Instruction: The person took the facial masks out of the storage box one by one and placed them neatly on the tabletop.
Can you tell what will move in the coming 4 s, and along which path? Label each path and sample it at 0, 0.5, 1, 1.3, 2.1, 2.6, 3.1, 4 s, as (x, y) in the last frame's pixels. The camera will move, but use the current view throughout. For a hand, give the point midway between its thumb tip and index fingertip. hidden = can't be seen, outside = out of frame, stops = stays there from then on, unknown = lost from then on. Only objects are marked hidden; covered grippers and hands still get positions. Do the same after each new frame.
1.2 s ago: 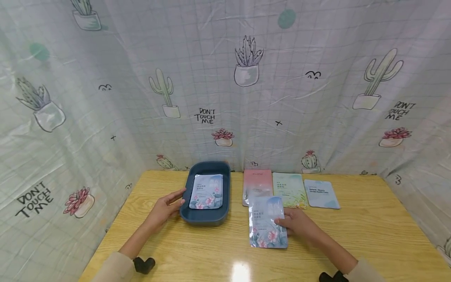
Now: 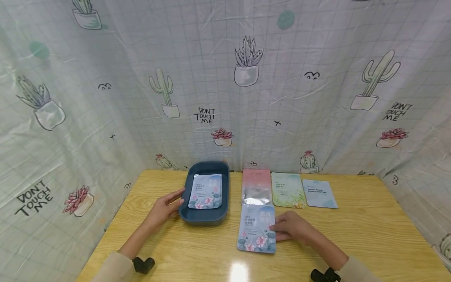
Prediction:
right hand: (271, 231) (276, 227) (257, 207) (226, 190) (202, 177) (204, 185) (209, 181) (202, 182)

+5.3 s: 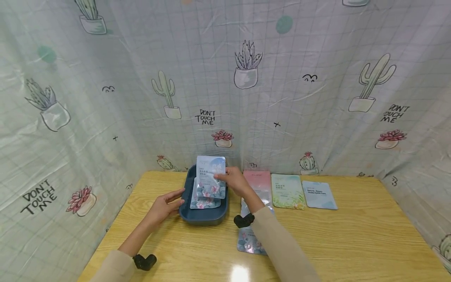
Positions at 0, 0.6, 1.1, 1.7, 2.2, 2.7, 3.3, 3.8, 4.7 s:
blue lotus-print facial mask packet: (211, 177) (218, 172) (234, 170) (253, 177) (274, 189) (289, 201) (298, 230) (294, 232) (291, 231)
right hand: (213, 177) (222, 171) (238, 168) (258, 177) (280, 188) (295, 200) (306, 226) (309, 230) (278, 199)

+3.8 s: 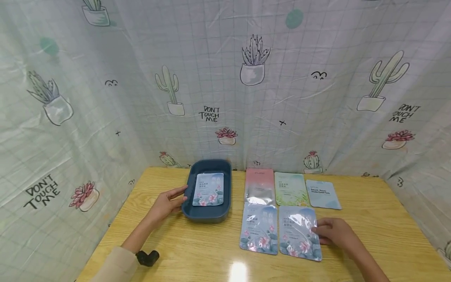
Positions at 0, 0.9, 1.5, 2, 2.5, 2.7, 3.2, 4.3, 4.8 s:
right hand: (312, 230) (282, 198) (224, 173) (210, 175) (208, 186) (210, 183) (214, 181) (205, 179) (205, 179)

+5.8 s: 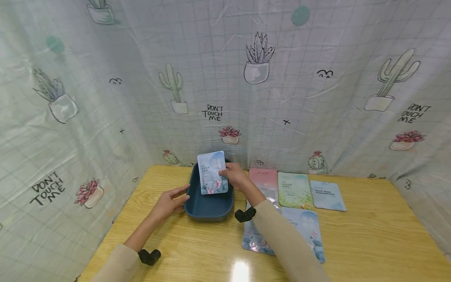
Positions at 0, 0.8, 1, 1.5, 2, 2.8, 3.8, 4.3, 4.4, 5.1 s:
blue lotus-print facial mask packet: (213, 173) (224, 172) (221, 171) (217, 170) (219, 168) (237, 172) (307, 195) (322, 212) (325, 216) (346, 239)
right hand: (217, 169) (226, 170) (224, 170) (222, 171) (224, 169) (246, 175) (313, 191) unknown

